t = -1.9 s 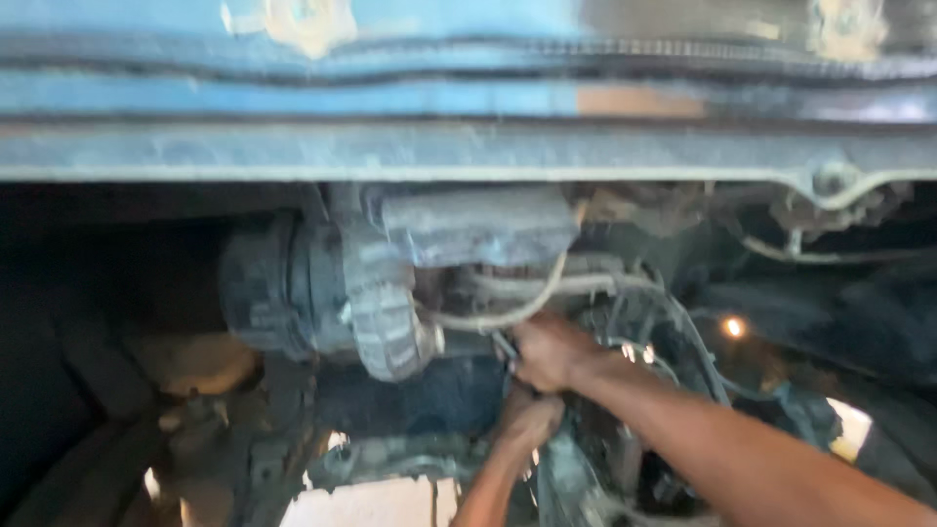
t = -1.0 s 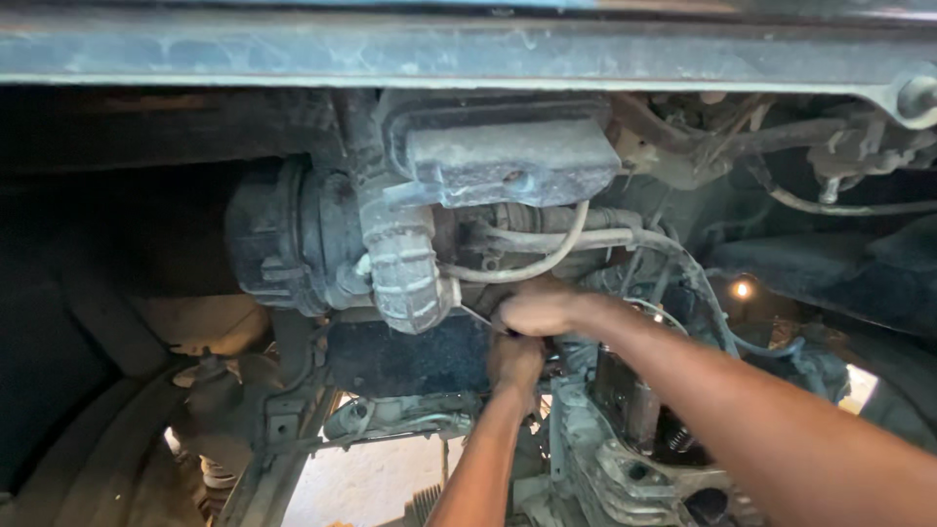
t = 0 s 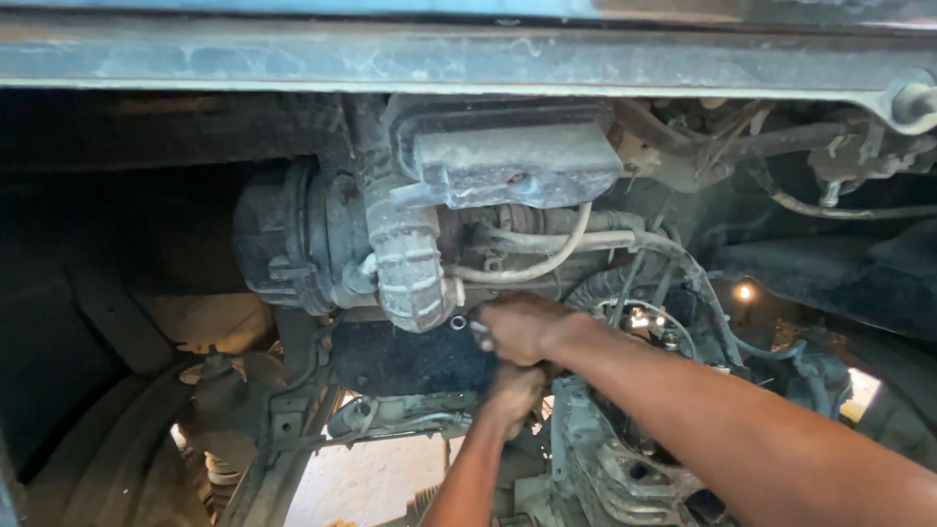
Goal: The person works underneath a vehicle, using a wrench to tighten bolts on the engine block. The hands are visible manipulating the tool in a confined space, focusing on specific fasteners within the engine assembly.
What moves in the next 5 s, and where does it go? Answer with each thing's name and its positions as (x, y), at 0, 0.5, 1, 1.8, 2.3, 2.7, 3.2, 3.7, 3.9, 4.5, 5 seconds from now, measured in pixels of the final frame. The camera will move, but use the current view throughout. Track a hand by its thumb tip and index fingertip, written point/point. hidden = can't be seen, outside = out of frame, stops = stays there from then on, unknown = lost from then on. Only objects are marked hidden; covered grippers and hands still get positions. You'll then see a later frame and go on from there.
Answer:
silver combination wrench: (480, 332) (466, 332) (471, 334) (470, 322) (468, 328) (467, 328) (480, 313) (465, 331) (465, 333) (450, 344) (504, 316)
left hand: (544, 379)/(546, 372) (542, 366)/(549, 368) (545, 365)/(551, 366) (546, 360)/(551, 361) (543, 364)/(548, 365) (545, 365)/(551, 366) (546, 364)/(552, 364) (546, 362)/(552, 361) (545, 363)/(551, 360) (543, 369)/(551, 359) (548, 371)/(558, 358)
right hand: (499, 347)/(493, 341) (491, 356)/(485, 346) (494, 353)/(489, 345) (492, 340)/(490, 330) (489, 332)/(490, 335) (492, 355)/(492, 341) (506, 330)/(502, 326) (489, 340)/(488, 342) (479, 338)/(499, 319) (456, 317)/(465, 306) (517, 331)/(501, 322)

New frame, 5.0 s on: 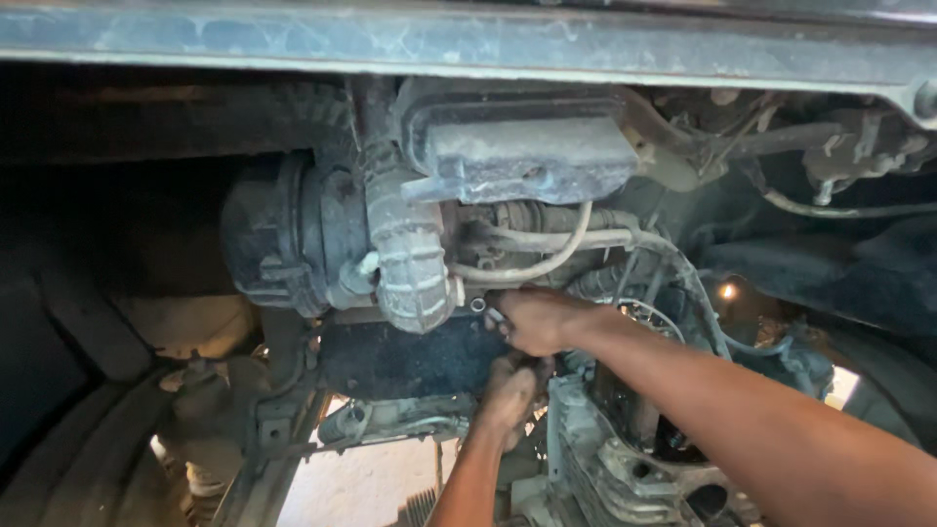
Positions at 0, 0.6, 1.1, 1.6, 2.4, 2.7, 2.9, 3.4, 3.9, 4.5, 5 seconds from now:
silver combination wrench: (496, 318) (542, 308) (533, 309) (576, 305) (571, 305) (579, 305) (546, 308) (536, 307) (523, 303) (510, 299) (509, 296)
left hand: (539, 374)/(549, 360) (534, 367)/(559, 370) (534, 366)/(554, 372) (541, 361)/(561, 367) (538, 362)/(554, 367) (538, 359)/(552, 369) (540, 359)/(557, 366) (543, 351)/(554, 359) (563, 326)/(558, 333) (571, 341)/(537, 340) (563, 338)/(553, 344)
right hand: (510, 333)/(493, 324) (536, 307)/(530, 287) (536, 308)/(527, 297) (574, 292)/(564, 280) (577, 292)/(562, 280) (581, 294)/(569, 281) (552, 302)/(535, 284) (544, 309)/(525, 277) (538, 315)/(517, 282) (531, 257)/(516, 269) (515, 248)/(515, 251)

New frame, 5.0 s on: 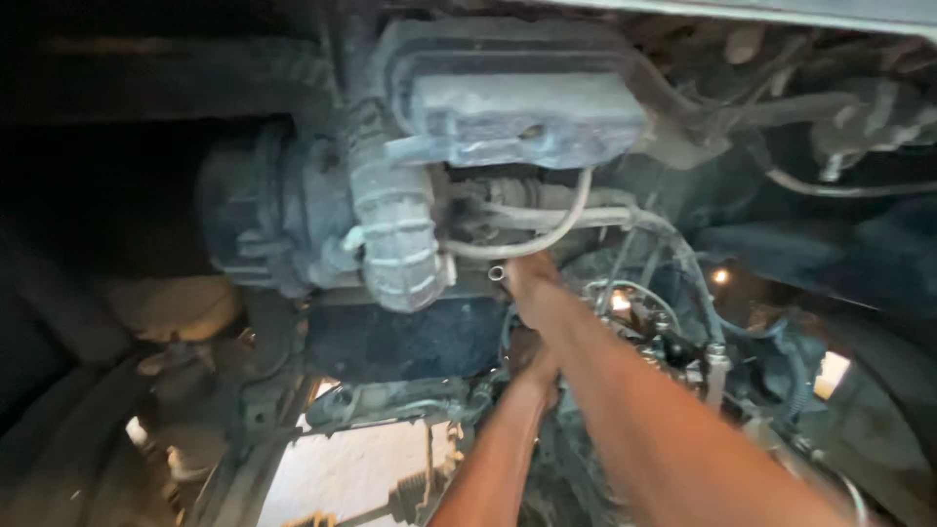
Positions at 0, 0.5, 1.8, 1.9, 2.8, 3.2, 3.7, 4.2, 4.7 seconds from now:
silver combination wrench: (504, 285) (519, 302) (448, 361) (444, 366) (473, 373) (479, 355) (542, 299) (539, 291) (525, 301)
left hand: (560, 329)/(549, 335) (555, 333)/(541, 337) (543, 358)/(545, 346) (540, 362)/(540, 350) (531, 379)/(523, 358) (539, 359)/(540, 371) (561, 342)/(556, 329) (559, 308)/(558, 310) (550, 314)/(548, 325)
right hand: (510, 236)/(510, 239) (523, 240)/(526, 238) (465, 314)/(471, 312) (461, 319)/(466, 315) (511, 339)/(507, 328) (558, 331)/(560, 317) (585, 322)/(571, 306) (560, 314)/(556, 304) (559, 315)/(561, 307)

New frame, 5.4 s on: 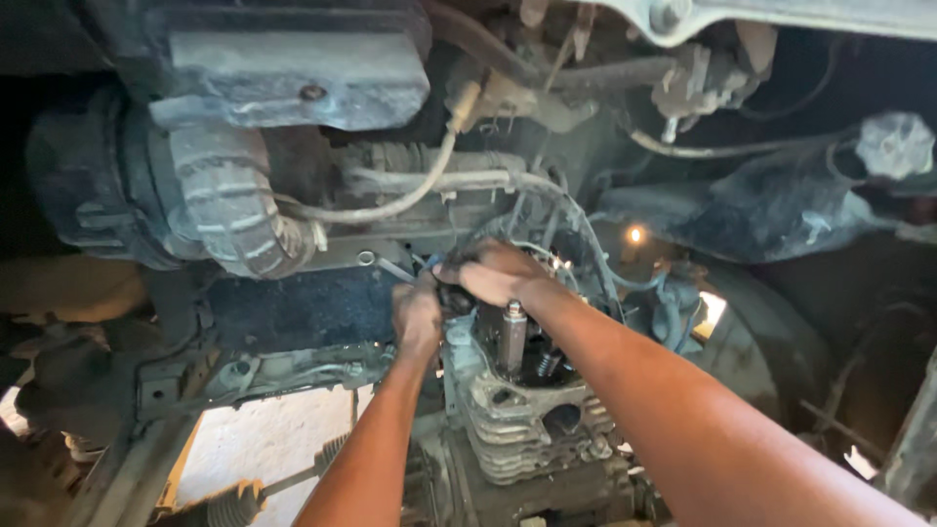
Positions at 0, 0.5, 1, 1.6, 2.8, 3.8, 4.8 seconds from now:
silver combination wrench: (398, 272) (369, 325) (373, 333) (377, 332) (422, 265) (434, 262) (394, 316)
left hand: (430, 271)/(443, 288) (403, 307)/(420, 312) (404, 306)/(428, 319) (418, 324)/(417, 329) (448, 288)/(453, 279) (445, 281)/(451, 268) (399, 307)/(400, 306)
right hand: (441, 272)/(450, 278) (438, 280)/(447, 277) (436, 287)/(448, 274) (444, 290)/(447, 278) (451, 286)/(461, 273) (446, 274)/(458, 268) (462, 286)/(459, 277)

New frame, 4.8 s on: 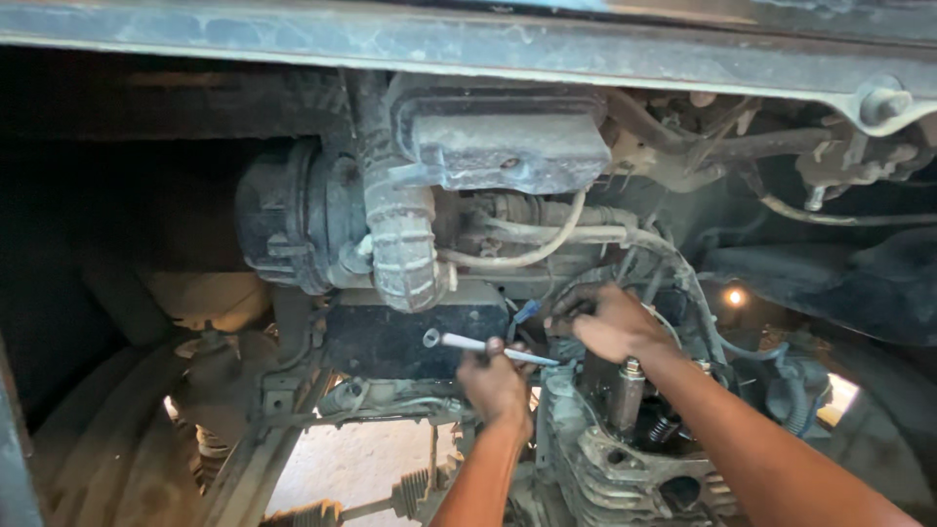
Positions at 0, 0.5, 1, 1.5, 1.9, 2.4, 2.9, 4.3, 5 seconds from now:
silver combination wrench: (489, 348) (542, 307) (561, 302) (552, 306) (462, 347) (453, 352) (519, 298) (447, 360) (457, 325)
left hand: (495, 340)/(495, 339) (544, 328)/(551, 309) (560, 327)/(558, 303) (543, 352)/(538, 369) (520, 364)/(540, 368) (518, 368)/(540, 373) (524, 366)/(549, 368) (515, 370)/(535, 370) (507, 352)/(534, 354)
right hand: (562, 328)/(558, 317) (569, 328)/(562, 312) (552, 314)/(548, 302) (537, 306)/(542, 290) (486, 357)/(479, 350) (474, 360)/(473, 358) (530, 315)/(535, 300) (465, 365)/(464, 363) (491, 350)/(488, 346)

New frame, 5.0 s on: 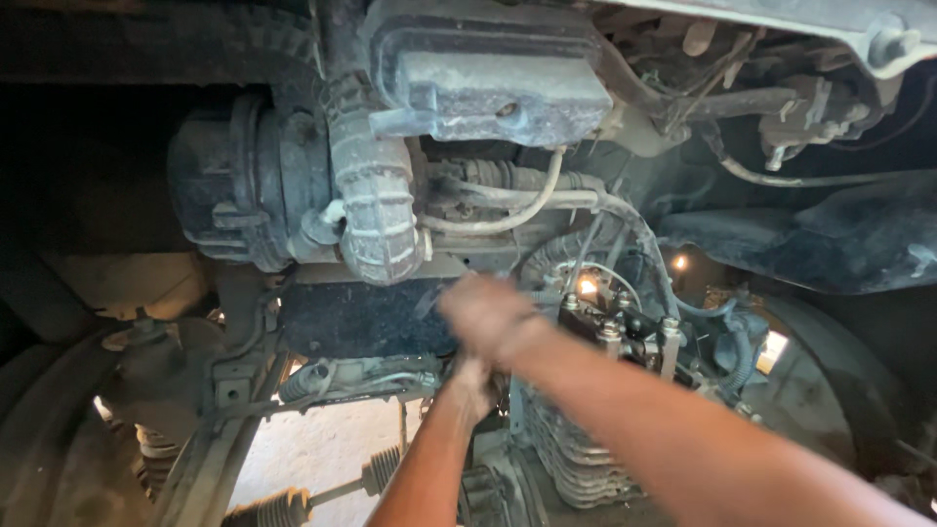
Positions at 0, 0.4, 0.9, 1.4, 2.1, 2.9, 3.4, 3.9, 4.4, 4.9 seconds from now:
silver combination wrench: (436, 300) (434, 301) (496, 253) (435, 290) (429, 341) (477, 286) (438, 294) (535, 274) (424, 329) (533, 285)
left hand: (484, 327)/(510, 328) (495, 332)/(516, 333) (489, 327)/(512, 330) (491, 322)/(504, 332) (497, 329)/(515, 331) (496, 338)/(521, 338) (495, 344)/(512, 343) (497, 343)/(527, 337) (496, 338)/(519, 336) (513, 325)/(534, 330)
right hand: (474, 324)/(469, 320) (460, 315)/(459, 313) (507, 278)/(516, 275) (462, 317)/(459, 310) (451, 338)/(451, 336) (495, 309)/(491, 295) (468, 317)/(456, 308) (529, 269)/(541, 258) (451, 333)/(438, 329) (540, 288)/(535, 279)

